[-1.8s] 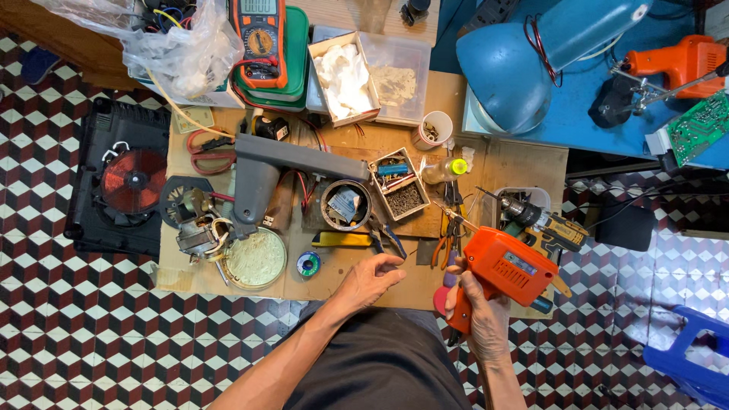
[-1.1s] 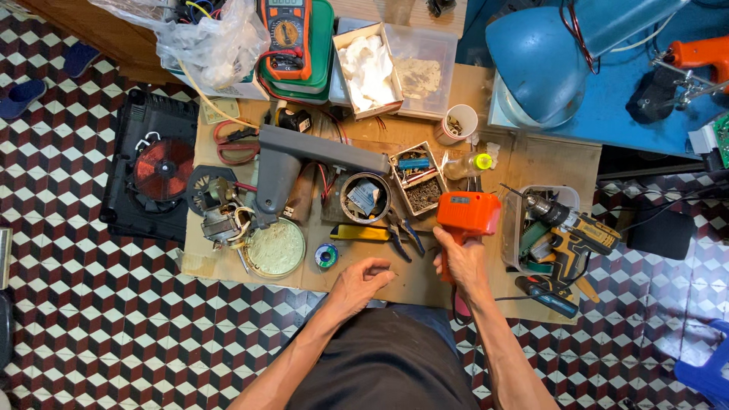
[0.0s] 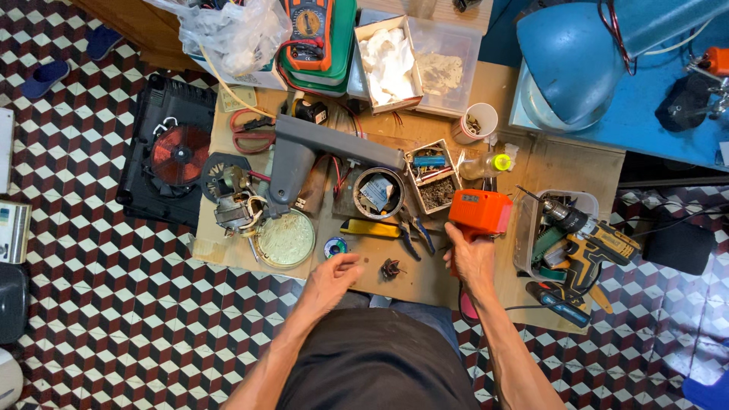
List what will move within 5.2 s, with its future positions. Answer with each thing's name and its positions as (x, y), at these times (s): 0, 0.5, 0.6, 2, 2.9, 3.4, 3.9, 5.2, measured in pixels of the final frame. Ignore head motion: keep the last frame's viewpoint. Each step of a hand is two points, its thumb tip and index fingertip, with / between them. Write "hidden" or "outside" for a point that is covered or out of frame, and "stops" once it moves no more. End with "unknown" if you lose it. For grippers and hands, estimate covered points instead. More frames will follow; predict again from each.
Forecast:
orange soldering gun: (478, 214) (482, 214) (480, 214) (479, 218) (478, 219) (480, 220) (483, 223) (522, 266)
left hand: (359, 272)/(357, 259) (328, 295)/(320, 282) (330, 298)/(322, 283) (370, 289)/(366, 272) (365, 295)/(359, 280) (367, 296)/(362, 281) (370, 295)/(365, 279) (400, 273)/(399, 264)
right hand: (449, 226)/(451, 237) (451, 226)/(453, 245) (450, 226)/(453, 246) (448, 226)/(448, 233) (447, 227)/(447, 235) (447, 228)/(447, 234) (451, 232)/(451, 241) (488, 269)/(472, 273)

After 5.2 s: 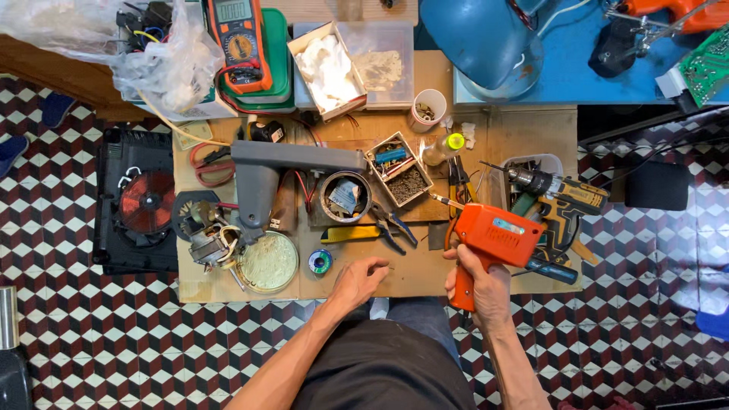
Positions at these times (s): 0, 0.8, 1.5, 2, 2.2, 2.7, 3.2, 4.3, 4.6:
orange soldering gun: (494, 238) (524, 297) (552, 286) (611, 313) (643, 304) outside outside (667, 265) (664, 272)
round red jar lid: (461, 286) (461, 286) (461, 286) (461, 286) (461, 286) (482, 272) (459, 237) hidden hidden
left hand: (385, 270)/(384, 261) (397, 268)/(398, 259) (359, 268)/(352, 245) (362, 264)/(366, 254) (404, 286)/(407, 267) (476, 290)/(486, 266) (463, 244)/(440, 216) (451, 71)/(451, 37) (452, 74)/(451, 39)
right hand: (463, 248)/(449, 254) (482, 278)/(486, 263) (500, 282)/(503, 271) (553, 290)/(571, 272) (582, 290)/(601, 273) (671, 321)/(668, 313) (671, 275)/(665, 264) (602, 228)/(602, 219) (605, 252)/(605, 242)

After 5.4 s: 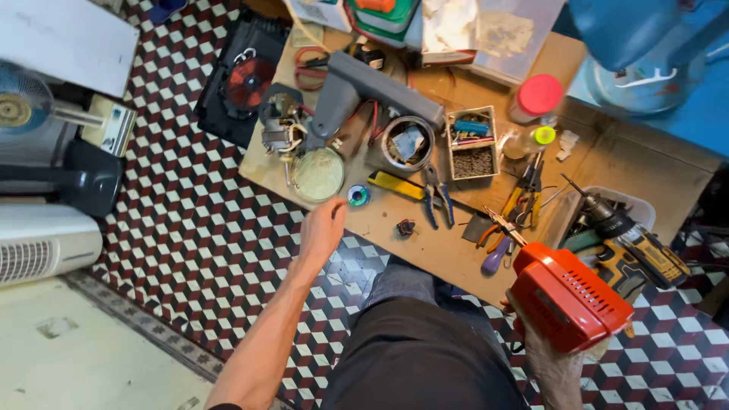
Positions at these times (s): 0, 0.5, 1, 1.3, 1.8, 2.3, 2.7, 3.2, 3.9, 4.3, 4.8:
orange soldering gun: (566, 298) (534, 307) (522, 304) (535, 260) (558, 237) (549, 226) (528, 235) (527, 241) (553, 221) stops
blue spool of solder wire: (358, 196) (356, 206) (384, 215) (427, 181) (436, 182) (438, 184) (432, 181) (435, 186) (450, 193) stops
left hand: (345, 206)/(345, 199) (349, 220)/(361, 193) (375, 214)/(394, 207) (432, 152)/(451, 174) (454, 154)/(471, 158) (455, 137)/(462, 166) (452, 138)/(457, 152) (461, 144)/(462, 154) (466, 145)/(471, 152) stops
right hand: (521, 299)/(527, 285) (483, 296)/(498, 285) (464, 284)/(484, 274) (481, 253)/(489, 242) (506, 237)/(514, 230) (500, 229)/(507, 228) (501, 262)/(490, 231) (496, 259)/(487, 232) (514, 218)/(500, 213) stops

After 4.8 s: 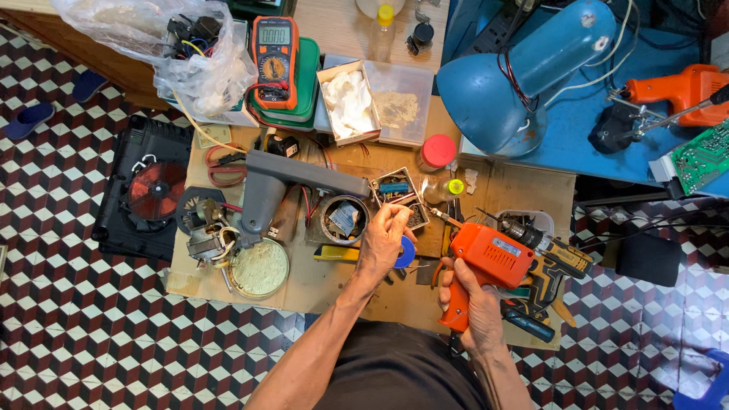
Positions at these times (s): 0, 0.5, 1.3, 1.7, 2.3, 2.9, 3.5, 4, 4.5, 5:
orange soldering gun: (489, 257) (488, 257) (486, 256) (486, 256) (486, 256) (486, 257) (496, 285) (493, 301) (494, 305) (498, 298)
blue spool of solder wire: (402, 253) (403, 252) (401, 252) (402, 252) (404, 252) (406, 254) (350, 289) (319, 296) (315, 286) (325, 283)
left hand: (406, 211)/(412, 213) (405, 211)/(411, 214) (404, 211)/(410, 214) (405, 212)/(411, 214) (408, 211)/(413, 215) (411, 213)/(415, 219) (351, 258)/(358, 266) (327, 288)/(321, 279) (325, 283)/(314, 270) (324, 285)/(322, 266)
right hand: (461, 265)/(447, 260) (460, 265)/(447, 261) (458, 263)/(446, 261) (459, 263)/(446, 261) (460, 264)/(445, 263) (458, 264)/(444, 262) (453, 297)/(453, 283) (470, 316)/(475, 312) (474, 320)/(480, 313) (455, 306)/(460, 288)

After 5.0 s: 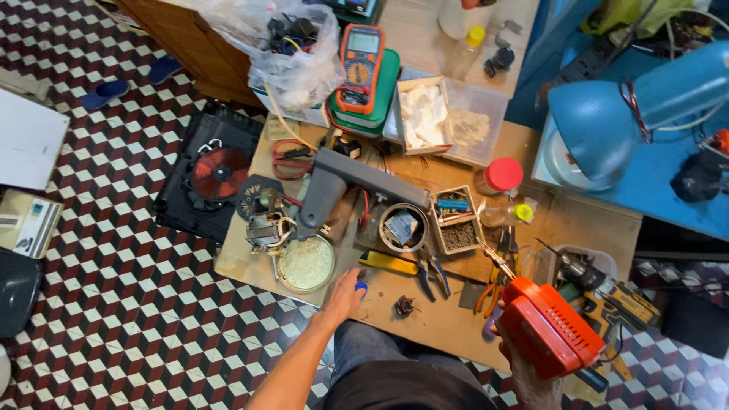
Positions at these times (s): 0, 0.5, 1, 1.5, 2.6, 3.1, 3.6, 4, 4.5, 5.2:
orange soldering gun: (548, 327) (535, 329) (508, 355) outside (579, 287) (579, 268) (570, 264) (550, 297) (552, 307) (557, 310)
small black switch with wires: (404, 305) (404, 305) (404, 305) (396, 314) (482, 179) (482, 163) (468, 167) (444, 159) (421, 161) (460, 189)
left hand: (361, 288)/(361, 269) (340, 284)/(342, 274) (347, 248)/(352, 245) (385, 319)/(401, 302) (490, 186)/(490, 173) (492, 169)/(488, 160) (478, 175)/(463, 157) (450, 169)/(435, 153) (421, 171)/(407, 156) (456, 204)/(446, 184)
right hand: (502, 328)/(506, 310) (486, 311)/(497, 295) (463, 341)/(479, 326) (474, 377)/(491, 364) (530, 278)/(527, 269) (531, 263)/(530, 254) (523, 254)/(522, 247) (524, 295)/(506, 292) (535, 305)/(514, 303) (530, 312)/(534, 324)

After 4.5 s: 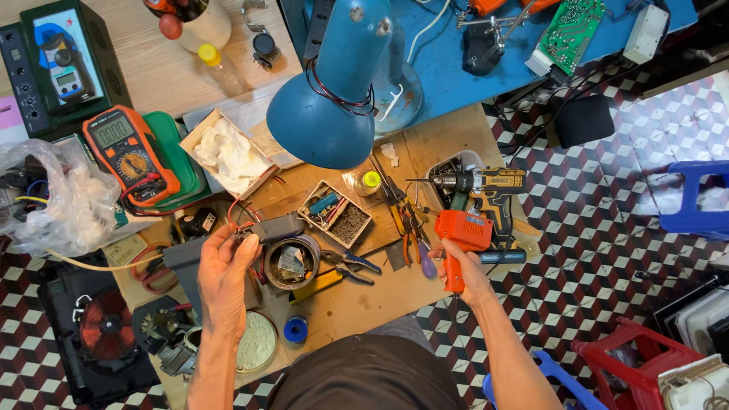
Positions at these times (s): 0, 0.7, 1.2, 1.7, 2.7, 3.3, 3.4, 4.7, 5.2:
small black switch with wires: (243, 233) (305, 236) (313, 222) (312, 191) (323, 183) (325, 183) (325, 184) (325, 190) (323, 196)
left hand: (251, 242)/(235, 225) (303, 249)/(287, 227) (327, 220)/(316, 201) (319, 188)/(326, 180) (326, 183)/(334, 184) (336, 195)/(334, 193) (338, 198)/(334, 194) (330, 197)/(342, 188) (334, 206)/(340, 191)
right hand: (448, 242)/(435, 246) (447, 251)/(461, 249) (349, 221)/(342, 200) (350, 205)/(346, 182) (357, 196)/(350, 176) (358, 195)/(351, 171) (358, 194)/(351, 170) (358, 201)/(364, 184) (376, 192)/(375, 189)

